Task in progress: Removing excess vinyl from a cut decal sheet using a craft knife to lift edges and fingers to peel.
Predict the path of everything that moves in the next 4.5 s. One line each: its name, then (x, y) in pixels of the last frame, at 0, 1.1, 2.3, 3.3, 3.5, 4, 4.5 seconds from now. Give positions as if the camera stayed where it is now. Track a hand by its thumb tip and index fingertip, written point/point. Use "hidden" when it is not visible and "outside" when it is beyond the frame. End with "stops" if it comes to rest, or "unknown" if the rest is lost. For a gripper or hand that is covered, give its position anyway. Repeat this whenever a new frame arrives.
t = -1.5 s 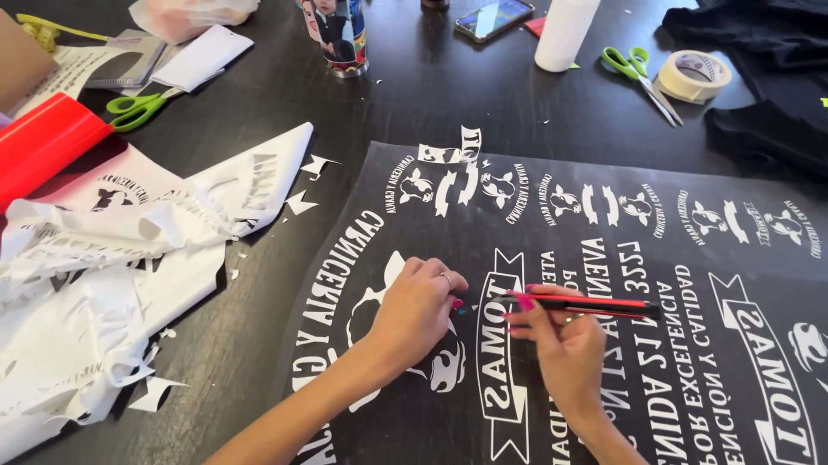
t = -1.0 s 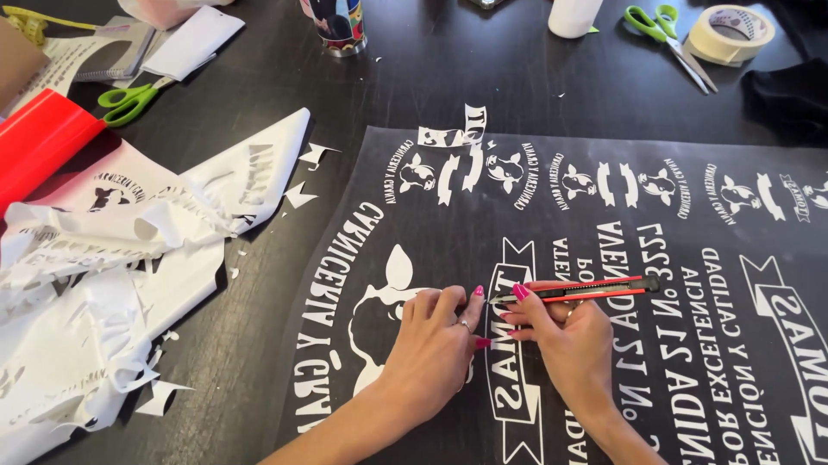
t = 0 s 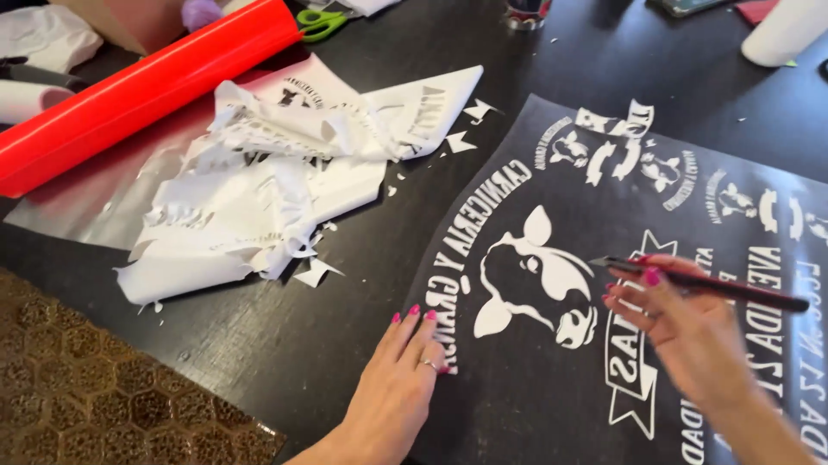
red and black craft knife: (699, 283) (522, 240) hidden (660, 242) (660, 242) (662, 242) (666, 244)
clear decal sheet with white cow logos and lettering: (744, 342) (779, 358) stops
left hand: (426, 359)/(434, 360) (442, 273)/(449, 278) (321, 255)/(308, 252) (545, 257)/(553, 244) (543, 255)/(554, 244) (534, 258)/(556, 245) (545, 258)/(564, 241)
right hand: (653, 278)/(651, 267) (483, 249)/(491, 247) unknown

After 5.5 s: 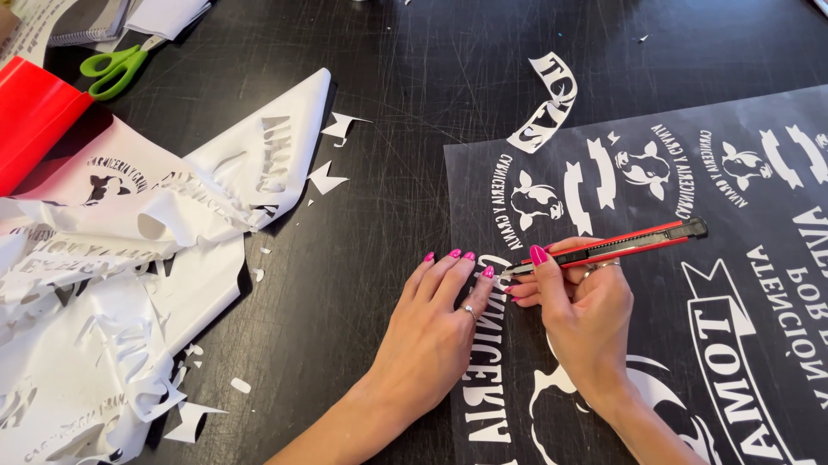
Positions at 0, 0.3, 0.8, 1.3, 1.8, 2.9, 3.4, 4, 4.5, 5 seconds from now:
red and black craft knife: (607, 248) (605, 248) (602, 266) (578, 256) (572, 258) hidden (642, 312) (573, 296) (569, 298) (566, 307)
clear decal sheet with white cow logos and lettering: (770, 297) (770, 297) (770, 297) (770, 297) (770, 297) (824, 316) (817, 294) (783, 278) stops
left hand: (458, 309)/(488, 275) (460, 311)/(491, 274) (470, 294)/(466, 300) (454, 329)/(457, 299) (454, 326)/(457, 293) (458, 454)/(456, 440) (450, 416)/(450, 411) (446, 382)/(440, 383) (445, 384)/(444, 382) (458, 335)/(458, 331)
right hand: (537, 252)/(539, 260) (534, 253)/(536, 259) (527, 271)/(533, 273) (512, 269)/(515, 274) (506, 268)/(505, 282) (669, 158)/(644, 151) (568, 318)/(571, 313) (505, 303)/(516, 303) (503, 302)/(507, 305) (499, 310)/(500, 318)

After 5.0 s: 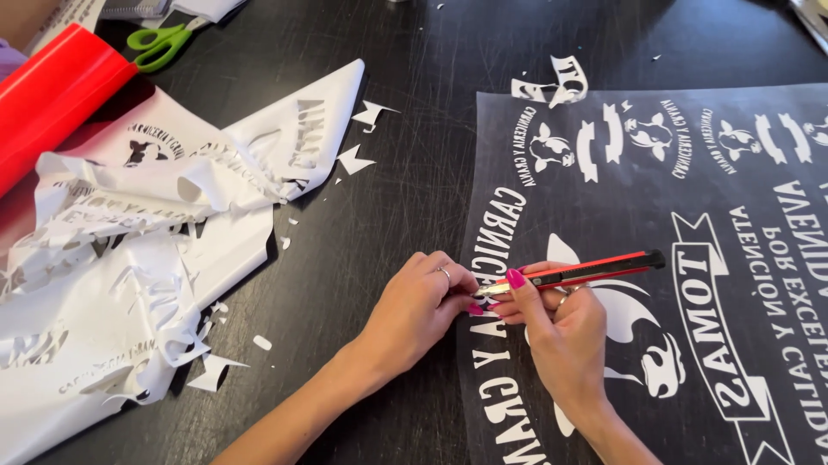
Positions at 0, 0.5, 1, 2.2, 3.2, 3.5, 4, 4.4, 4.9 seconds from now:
red and black craft knife: (573, 274) (610, 284) (748, 276) (601, 314) (605, 316) (612, 312) (597, 311) (612, 318) (614, 332)
left hand: (471, 300)/(471, 297) (474, 374)/(470, 365) (455, 377)/(458, 368) (461, 368)/(462, 365) (506, 327)/(503, 317) (500, 331)/(501, 316) (493, 326)/(486, 317) (485, 316)/(480, 317) (411, 301)/(409, 305)
right hand: (513, 275)/(512, 283) (538, 279)/(547, 285) (695, 269)/(687, 274) (534, 313)/(534, 317) (551, 319)/(550, 312) (558, 316)/(557, 311) (535, 311)/(538, 311) (548, 311)/(549, 310) (545, 323)/(543, 324)

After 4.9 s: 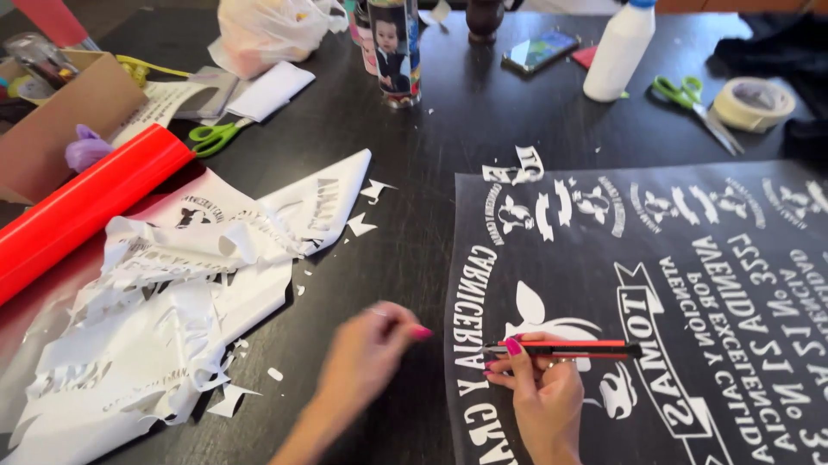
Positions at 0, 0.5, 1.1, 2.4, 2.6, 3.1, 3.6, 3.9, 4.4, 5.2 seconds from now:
red and black craft knife: (565, 349) (604, 347) (562, 301) (528, 311) (526, 310) (527, 311) (521, 310) (523, 310) (549, 329) (541, 331)
left hand: (408, 325)/(407, 329) (68, 372)/(23, 357) (451, 448)/(435, 376) (441, 379)/(424, 325) (442, 381)/(427, 326) (440, 349)/(434, 324) (445, 349)/(442, 325) (448, 337)/(444, 333) (443, 326)/(437, 331) (433, 369)/(436, 369)
right hand: (512, 343)/(512, 345) (533, 327)/(540, 309) (521, 285)/(520, 286) (482, 314)/(481, 316) (478, 314)/(476, 317) (482, 314)/(480, 316) (474, 315)/(473, 318) (480, 311)/(480, 314) (495, 336)/(498, 331) (491, 330)/(494, 331)

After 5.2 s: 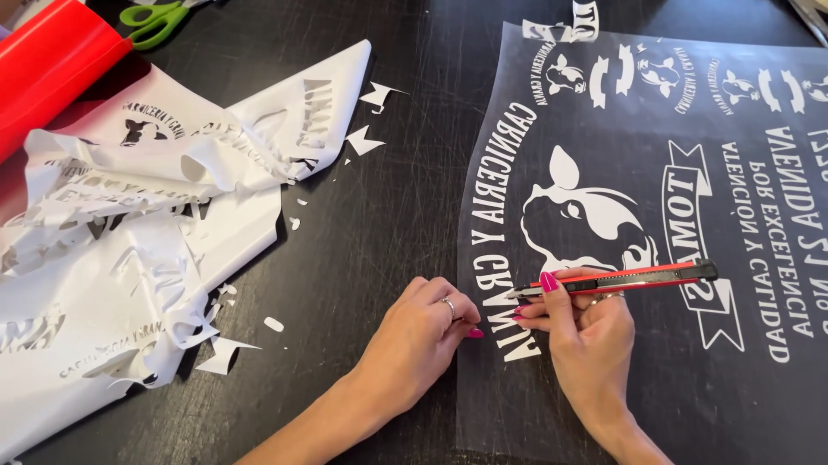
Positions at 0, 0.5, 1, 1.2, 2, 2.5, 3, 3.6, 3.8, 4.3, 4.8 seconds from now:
red and black craft knife: (616, 280) (616, 282) (607, 283) (609, 283) (637, 335) (637, 335) (636, 334) (638, 334) (638, 331) (627, 333) (643, 327)
left hand: (469, 324)/(473, 324) (470, 325)/(472, 326) (482, 306)/(486, 297) (488, 301)/(493, 300) (474, 310)/(475, 319) (464, 340)/(467, 348) (462, 338)/(465, 348) (461, 335)/(466, 347) (461, 335)/(467, 346) (475, 341)/(476, 347) (512, 356)/(513, 363)
right hand: (548, 279)/(548, 279) (548, 281)/(545, 280) (542, 284)/(533, 288) (543, 285)/(537, 288) (567, 334)/(568, 332) (565, 334)/(559, 333) (564, 333)/(562, 331) (565, 333)/(565, 330) (563, 332)/(562, 330) (553, 335)/(543, 339) (588, 328)/(576, 324)

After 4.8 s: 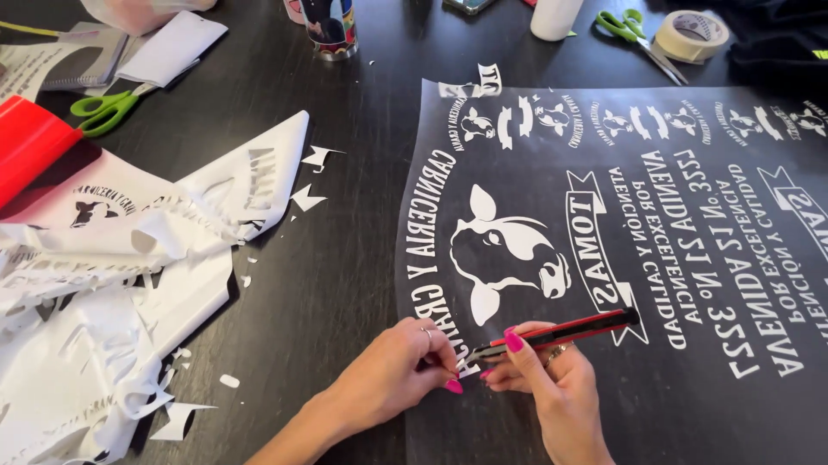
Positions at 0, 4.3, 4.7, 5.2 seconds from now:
red and black craft knife: (556, 335) outside outside outside
clear decal sheet with white cow logos and lettering: (705, 256) (700, 275) (719, 362) outside
left hand: (451, 378)/(452, 384) (413, 357)/(404, 293) (398, 450)/(389, 381) outside
right hand: (511, 342)/(505, 340) outside outside outside

